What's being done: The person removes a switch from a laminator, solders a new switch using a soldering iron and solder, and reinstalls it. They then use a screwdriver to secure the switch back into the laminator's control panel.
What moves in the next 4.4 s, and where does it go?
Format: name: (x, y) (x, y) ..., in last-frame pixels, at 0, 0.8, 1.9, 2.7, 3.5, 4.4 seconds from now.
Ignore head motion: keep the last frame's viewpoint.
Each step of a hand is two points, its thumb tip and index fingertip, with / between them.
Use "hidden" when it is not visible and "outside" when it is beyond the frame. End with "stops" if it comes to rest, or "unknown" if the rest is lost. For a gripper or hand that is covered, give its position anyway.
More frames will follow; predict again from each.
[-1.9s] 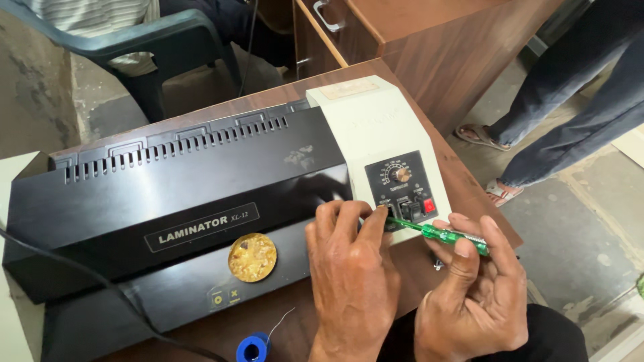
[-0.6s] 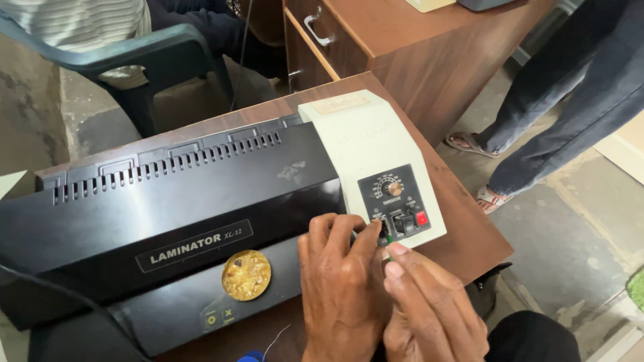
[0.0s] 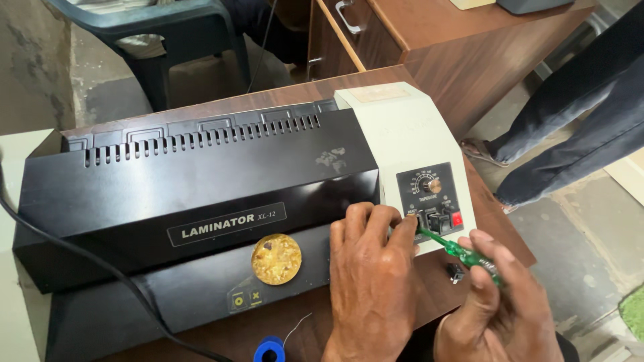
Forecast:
green tester screwdriver: (461, 252) (445, 246) (480, 252) (489, 252) (487, 252) (492, 255)
left hand: (410, 251)/(412, 216) (409, 256)/(410, 217) (416, 250)/(419, 216) (407, 260)/(419, 221) (407, 272)/(412, 217) (413, 245)/(419, 224)
right hand: (478, 256)/(496, 243) (468, 247)/(482, 234) (501, 257)/(521, 251) (507, 260)/(522, 255) (505, 263)/(520, 258) (517, 274)/(524, 267)

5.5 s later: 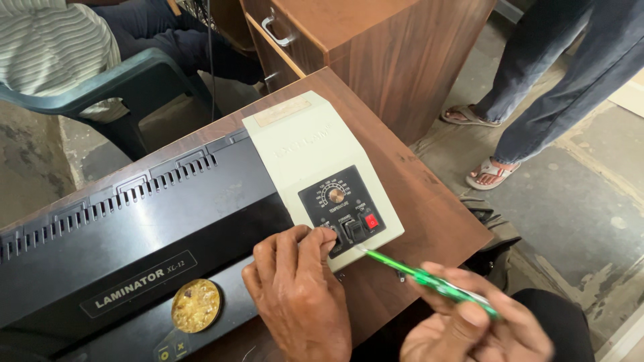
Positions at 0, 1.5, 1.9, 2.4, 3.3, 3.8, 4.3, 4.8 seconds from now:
green tester screwdriver: (431, 281) (418, 226) stops
left hand: (325, 244)/(323, 234) (324, 233)/(322, 224) (293, 326)/(291, 308) outside (310, 256)/(315, 231) (322, 239)/(332, 232) (327, 240)/(336, 231) (322, 234)/(332, 233)
right hand: (482, 289)/(500, 278) (339, 243)/(340, 231) (324, 243)/(325, 238) (343, 229)/(344, 222) (337, 247)/(341, 239) stops

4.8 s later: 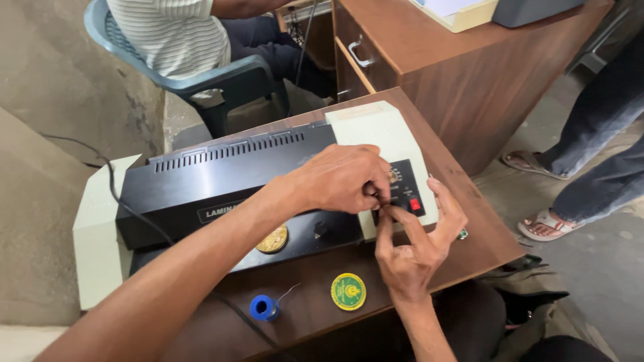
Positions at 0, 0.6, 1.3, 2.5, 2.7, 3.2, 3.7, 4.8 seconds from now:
small black rocker switch: (320, 229) (320, 229) hidden (391, 227) (388, 223) (387, 214) stops
right hand: (384, 212)/(389, 206) (382, 212)/(386, 207) (332, 251)/(317, 227) (391, 238)/(402, 224) (388, 230)/(399, 221) (385, 225)/(396, 216) (381, 228)/(395, 215) (381, 227)/(391, 220)

